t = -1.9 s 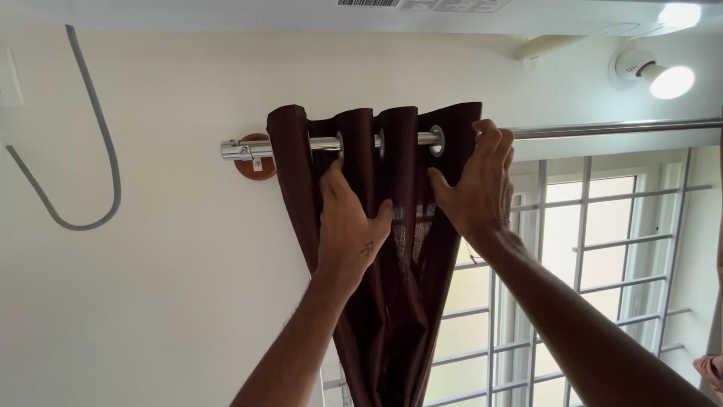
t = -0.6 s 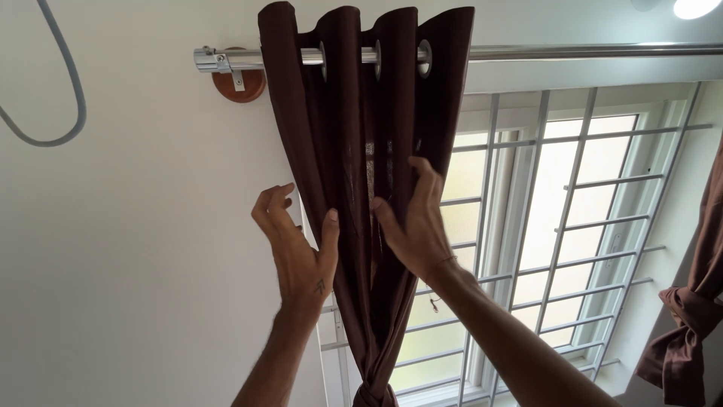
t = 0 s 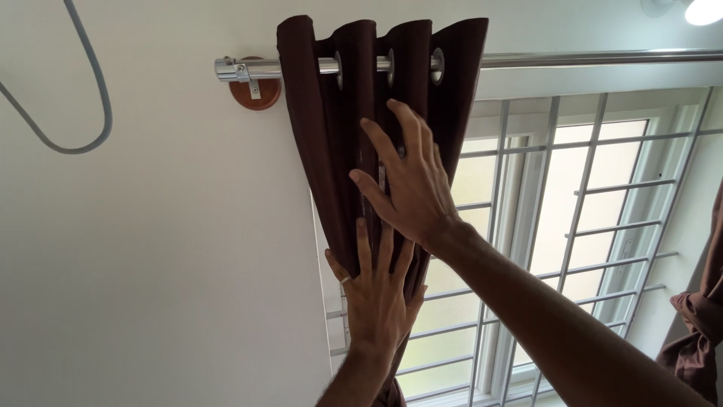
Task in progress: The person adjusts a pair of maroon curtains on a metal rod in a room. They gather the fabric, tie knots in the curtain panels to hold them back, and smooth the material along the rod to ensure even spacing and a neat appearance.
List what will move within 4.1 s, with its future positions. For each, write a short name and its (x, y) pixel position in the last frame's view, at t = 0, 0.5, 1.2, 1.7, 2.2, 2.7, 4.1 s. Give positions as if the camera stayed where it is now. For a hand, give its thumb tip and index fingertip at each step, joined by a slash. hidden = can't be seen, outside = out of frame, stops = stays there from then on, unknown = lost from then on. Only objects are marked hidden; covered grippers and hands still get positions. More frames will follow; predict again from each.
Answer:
maroon eyelet curtain: (382, 215) (378, 211) (380, 232) (383, 210) (385, 217) (357, 229) (358, 225)
left hand: (424, 285)/(413, 227) (401, 271)/(409, 219) (381, 325)/(376, 327) (400, 308)/(393, 287) (245, 122)/(235, 129) (299, 89)/(240, 73) (308, 119)/(289, 75)
right hand: (357, 169)/(371, 120) (343, 180)/(348, 136) (364, 272)/(364, 275) (405, 234)/(382, 229) (516, 75)/(510, 80) (470, 43)/(464, 52) (433, 98)/(435, 43)

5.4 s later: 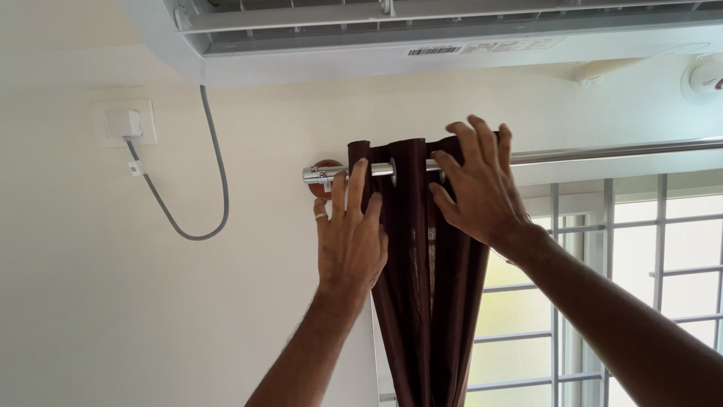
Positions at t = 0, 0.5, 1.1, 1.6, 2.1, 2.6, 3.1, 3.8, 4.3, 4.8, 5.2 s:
maroon eyelet curtain: (427, 305) (432, 311) (440, 310) (444, 308) (444, 298) (425, 309) (416, 300) (414, 300) (426, 298) (429, 295) (431, 288)
left hand: (380, 225)/(371, 200) (420, 250)/(389, 207) (422, 256)/(386, 217) (423, 263)/(391, 219) (432, 286)/(419, 246) (450, 367)/(421, 325) (407, 324)/(381, 308) (397, 354)/(405, 349) (410, 352)/(422, 353) (428, 358)/(436, 354) outside
right hand: (434, 187)/(441, 155) (487, 185)/(492, 162) (492, 205)/(493, 178) (493, 206)/(494, 175) (462, 220)/(463, 186) (434, 286)/(431, 261) (453, 305)/(447, 296) (455, 338)/(440, 347) (471, 331)/(444, 343) (463, 342)/(438, 362) (498, 377)/(474, 406)

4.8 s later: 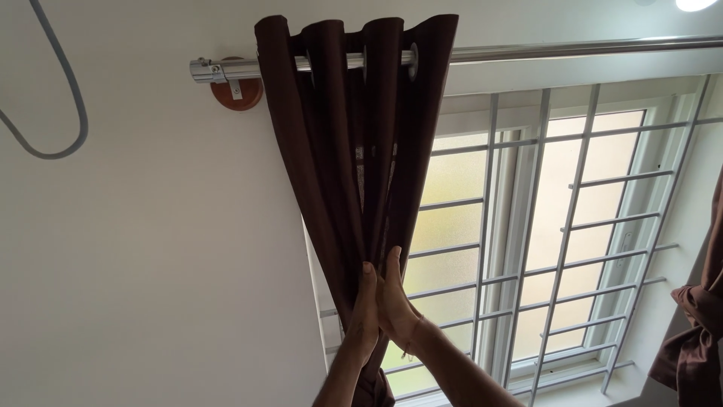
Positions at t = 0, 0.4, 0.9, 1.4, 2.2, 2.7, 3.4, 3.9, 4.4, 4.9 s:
maroon eyelet curtain: (364, 209) (365, 201) (371, 208) (366, 214) (374, 207) (355, 213) (360, 253) stops
left hand: (361, 273)/(371, 268) (375, 347)/(354, 319) (321, 264)/(337, 267) (312, 283)/(292, 268) (402, 390)/(385, 343) (361, 394)/(359, 397) (335, 334)/(302, 318) (347, 323)/(334, 303) (338, 341)/(343, 308) (307, 343)/(360, 320)
right hand: (397, 254)/(374, 274) (430, 284)/(406, 311) (425, 247)/(405, 257) (451, 250)/(439, 252) (373, 346)/(377, 323) (418, 367)/(417, 365) (419, 290)/(412, 285) (472, 314)/(465, 287) (603, 367)/(566, 326) outside

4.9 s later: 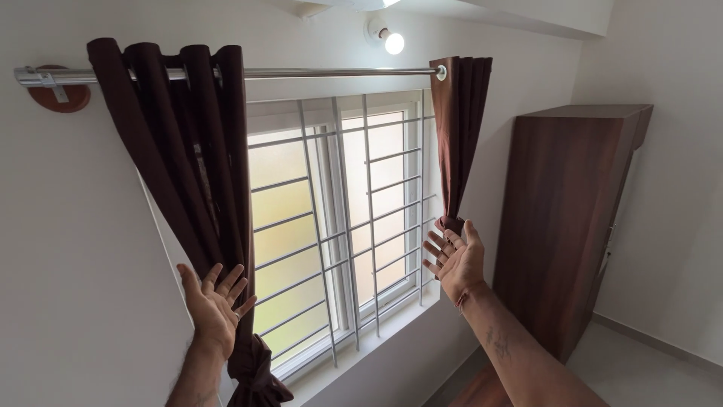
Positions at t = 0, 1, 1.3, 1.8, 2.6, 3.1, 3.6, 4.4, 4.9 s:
maroon eyelet curtain: (203, 215) (203, 215) (203, 215) (203, 215) (203, 215) (203, 215) (200, 196) (181, 218) (202, 220)
left hand: (180, 268)/(216, 269) (208, 261)/(233, 266) (197, 260)/(207, 259) (195, 258)/(207, 266) (154, 233)/(145, 235) (166, 220)/(118, 227) (264, 310)/(248, 300) (217, 255)/(226, 265) (252, 305)/(251, 285)
right hand: (470, 223)/(446, 231) (474, 208)/(445, 217) (474, 205)/(446, 212) (410, 205)/(391, 212) (272, 182)/(270, 186) (256, 170)/(249, 172) (194, 211)/(209, 206) (233, 319)/(248, 305) (259, 278)/(283, 288)

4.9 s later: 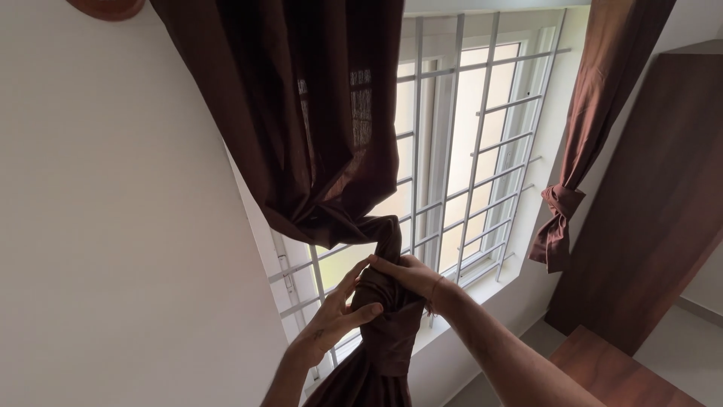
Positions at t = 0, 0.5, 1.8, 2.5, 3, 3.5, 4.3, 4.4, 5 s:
maroon eyelet curtain: (316, 181) (313, 185) (325, 208) (295, 211) (307, 207) (298, 222) (285, 222) (285, 223) (306, 231)
left hand: (380, 306)/(362, 267) (389, 296)/(370, 262) (384, 299)/(398, 272) (347, 261)/(346, 243) (356, 280)/(348, 244) (379, 297)/(384, 267) (322, 274)/(325, 279) (322, 275)/(318, 274) (349, 386)/(356, 355)
right hand: (373, 260)/(391, 270) (384, 257)/(399, 245) (430, 313)/(420, 296) (425, 299)/(433, 277) (425, 278)/(429, 274) (436, 284)/(437, 276) (441, 319)/(457, 310) (451, 321)/(459, 318) (442, 312)/(446, 310)

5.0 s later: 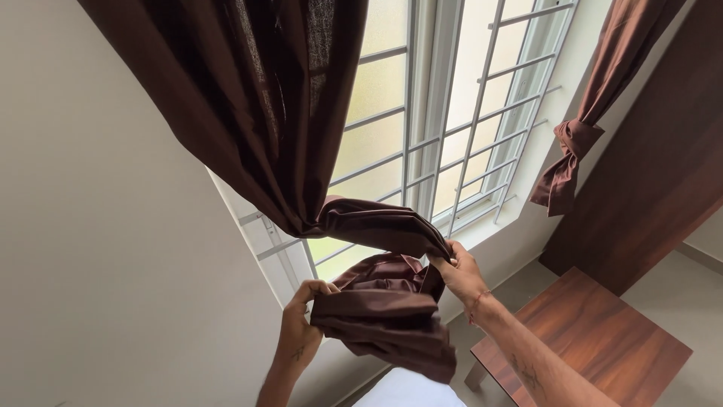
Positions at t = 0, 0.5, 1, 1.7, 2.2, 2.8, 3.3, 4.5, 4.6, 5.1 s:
maroon eyelet curtain: (271, 158) (248, 162) (258, 174) (317, 182) (260, 152) (248, 151) (259, 155) (148, 120) (131, 129) (137, 145)
left hand: (323, 324)/(329, 294) (295, 329)/(313, 292) (289, 226)/(241, 213) (310, 196)/(261, 153) (201, 125)/(135, 91) (220, 20)/outside outside (277, 44)/outside (292, 48)/outside (220, 94)/(189, 86)
right hand: (427, 250)/(432, 248) (394, 256)/(400, 250) (385, 270)/(396, 268) (336, 216)/(361, 182) (358, 119)/(363, 123) (334, 24)/outside outside outside outside outside

